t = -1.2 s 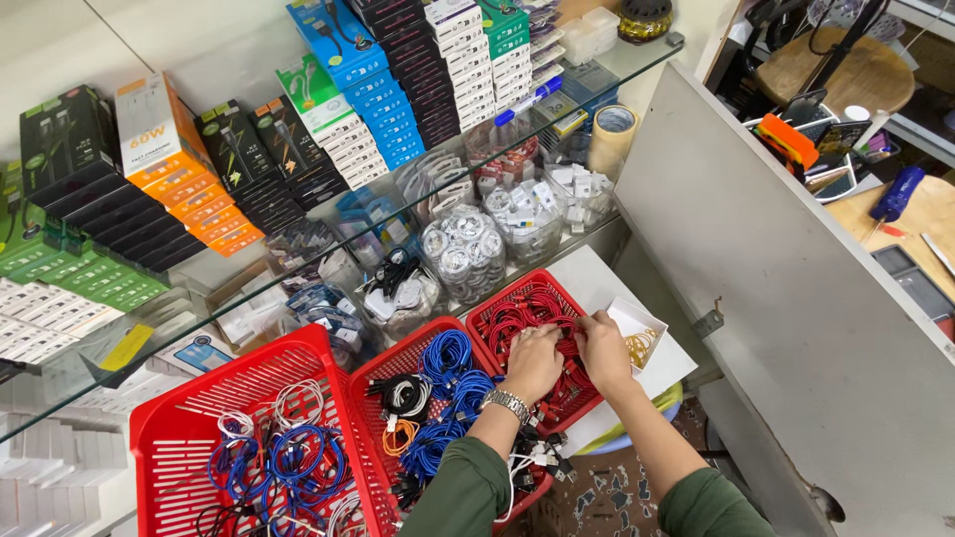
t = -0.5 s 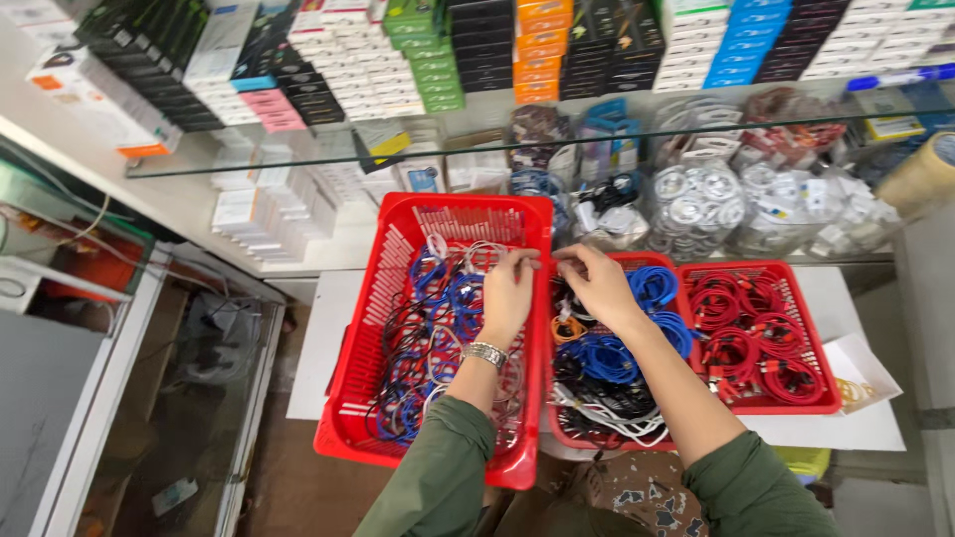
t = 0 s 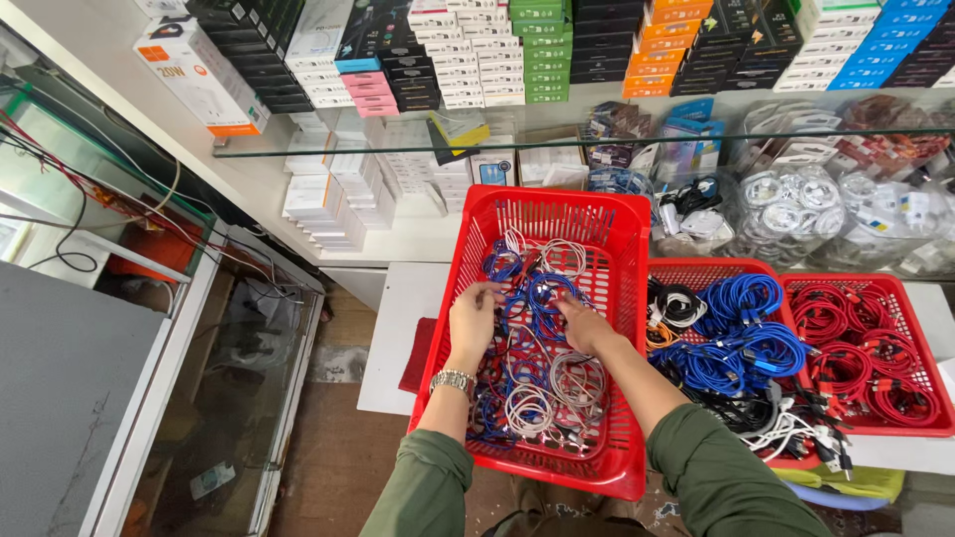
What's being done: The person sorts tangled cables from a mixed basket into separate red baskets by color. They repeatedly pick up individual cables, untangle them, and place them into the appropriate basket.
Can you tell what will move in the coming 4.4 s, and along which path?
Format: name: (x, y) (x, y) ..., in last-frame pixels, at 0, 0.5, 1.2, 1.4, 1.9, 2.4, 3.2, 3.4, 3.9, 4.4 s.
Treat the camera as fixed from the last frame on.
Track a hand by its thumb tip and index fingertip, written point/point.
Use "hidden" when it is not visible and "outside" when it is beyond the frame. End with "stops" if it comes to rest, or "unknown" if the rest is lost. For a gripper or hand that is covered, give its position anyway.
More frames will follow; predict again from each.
blue braided charging cable: (540, 298) (556, 267) (568, 266) (587, 236) (657, 220) (644, 218) (665, 251) (783, 289) (588, 229) (607, 268)
left hand: (489, 293)/(497, 289) (508, 243)/(508, 244) (538, 214)/(560, 230) (527, 245)/(527, 262) (487, 285)/(477, 291) (677, 241)/(683, 255) (531, 240)/(539, 240) (620, 254)/(612, 263) (567, 226)/(594, 231) (621, 273)/(622, 301)
right hand: (568, 328)/(558, 300) (576, 236)/(579, 234) (611, 257)/(597, 243) (660, 233)/(652, 237) (863, 164)/(852, 158) (686, 176)/(691, 171) (818, 224)/(837, 186) (643, 265)/(634, 252) (650, 245)/(650, 248) (685, 244)/(680, 244)

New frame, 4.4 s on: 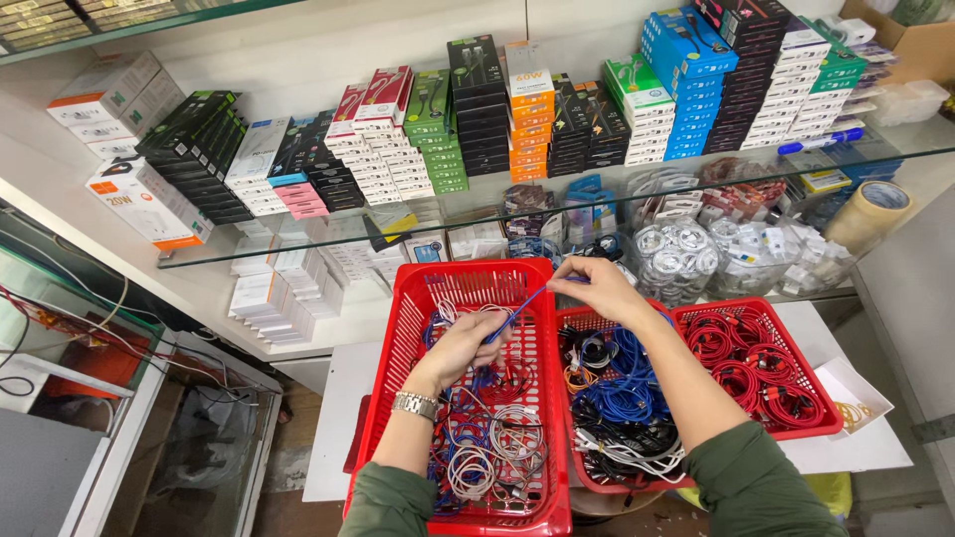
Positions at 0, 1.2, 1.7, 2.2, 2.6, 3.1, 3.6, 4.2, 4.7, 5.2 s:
blue braided charging cable: (510, 318) (481, 325) (471, 293) (481, 348) (496, 292) (537, 339) (522, 304) (576, 334) (638, 337) (634, 384)
left hand: (501, 315)/(507, 338) (473, 327)/(458, 319) (443, 278)/(454, 293) (487, 339)/(470, 368) (472, 269)/(483, 274) (523, 312)/(529, 333) (521, 287)/(526, 282) (583, 307)/(584, 332) (624, 340)/(624, 330) (624, 380)/(619, 365)
right hand: (552, 286)/(552, 287) (573, 318)/(576, 312) (553, 303)/(557, 303) (554, 313)/(553, 312) (489, 370)/(501, 371) (566, 312)/(559, 317) (535, 350)/(536, 341) (581, 341)/(576, 309) (636, 334)/(642, 326) (643, 381)/(646, 368)

